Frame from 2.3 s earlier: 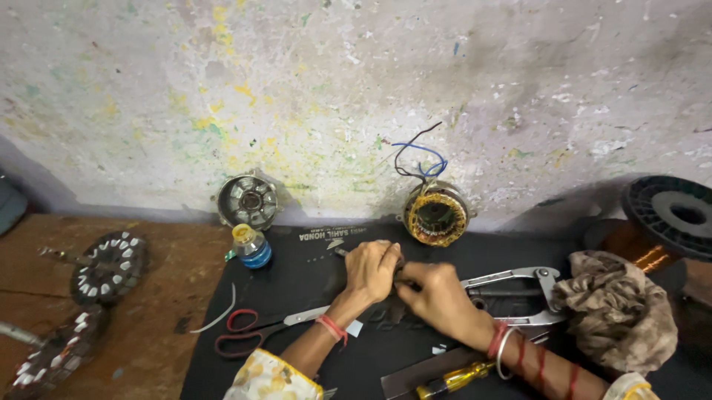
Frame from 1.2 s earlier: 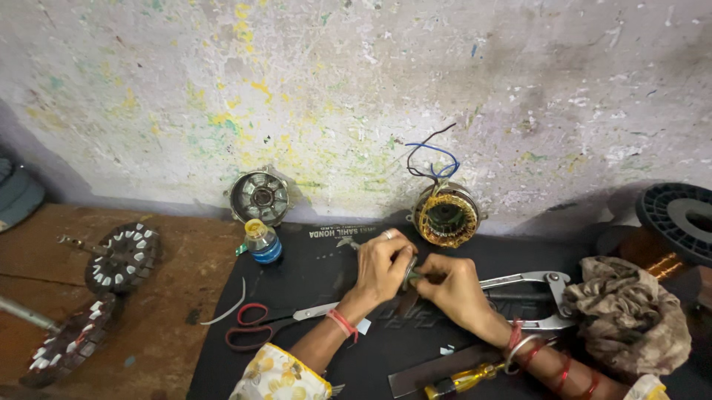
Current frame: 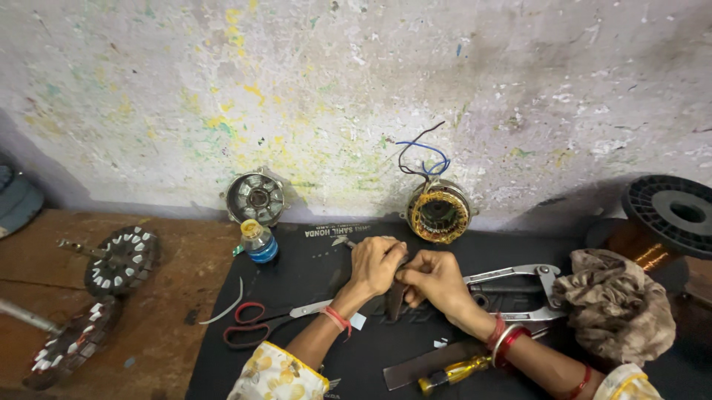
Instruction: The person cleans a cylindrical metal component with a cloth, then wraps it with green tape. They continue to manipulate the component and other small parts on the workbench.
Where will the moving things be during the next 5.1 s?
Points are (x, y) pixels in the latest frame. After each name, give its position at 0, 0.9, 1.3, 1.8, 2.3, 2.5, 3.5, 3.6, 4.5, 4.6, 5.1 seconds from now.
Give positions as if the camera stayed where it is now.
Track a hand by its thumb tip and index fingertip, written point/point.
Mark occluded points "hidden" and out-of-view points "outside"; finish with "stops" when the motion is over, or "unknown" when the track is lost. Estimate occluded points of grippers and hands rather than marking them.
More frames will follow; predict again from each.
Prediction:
right hand: (400, 271)/(406, 276) (410, 282)/(415, 276) (409, 286)/(413, 279) (402, 283)/(408, 276) (413, 288)/(412, 285) (412, 284)/(415, 285) (410, 263)/(412, 268) (404, 266)/(408, 270) (400, 273)/(404, 268) (407, 285)/(402, 275) (408, 259)/(411, 270)

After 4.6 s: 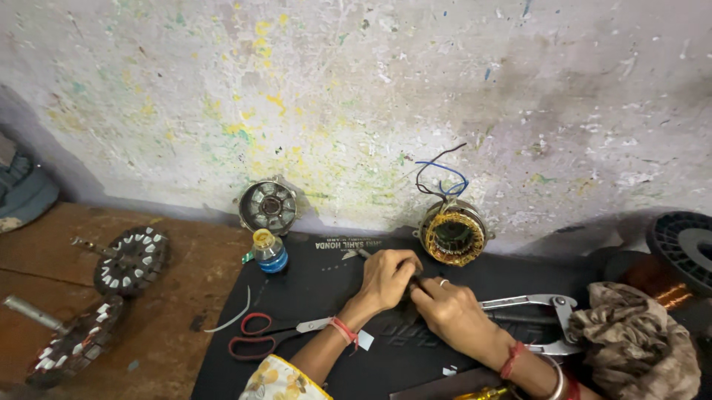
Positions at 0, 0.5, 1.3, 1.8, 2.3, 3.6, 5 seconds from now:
right hand: (422, 308)/(417, 297) (423, 280)/(425, 292) (425, 298)/(426, 282) (415, 300)/(423, 280) (419, 293)/(425, 281) (419, 302)/(434, 294) (422, 302)/(436, 299)

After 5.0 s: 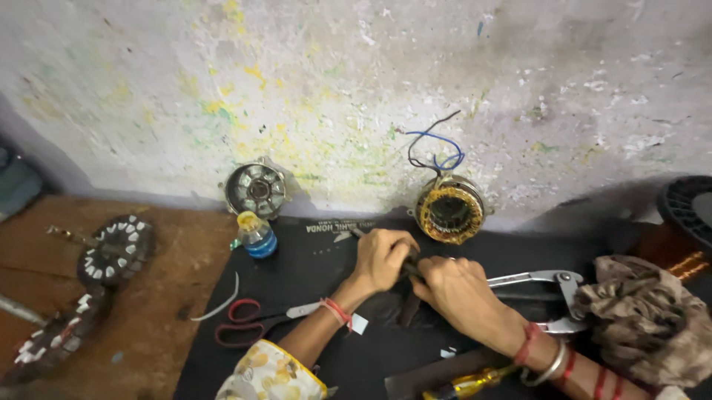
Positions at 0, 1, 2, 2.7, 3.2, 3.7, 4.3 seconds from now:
green-backed brown sandpaper strip: (411, 300) (417, 302) (407, 296) (409, 281) (409, 286) stops
right hand: (416, 284)/(431, 280) (420, 282)/(430, 278) (420, 281)/(415, 283) (420, 273)/(422, 257) (412, 275)/(418, 263) (412, 281)/(426, 274) (417, 289)/(427, 276)

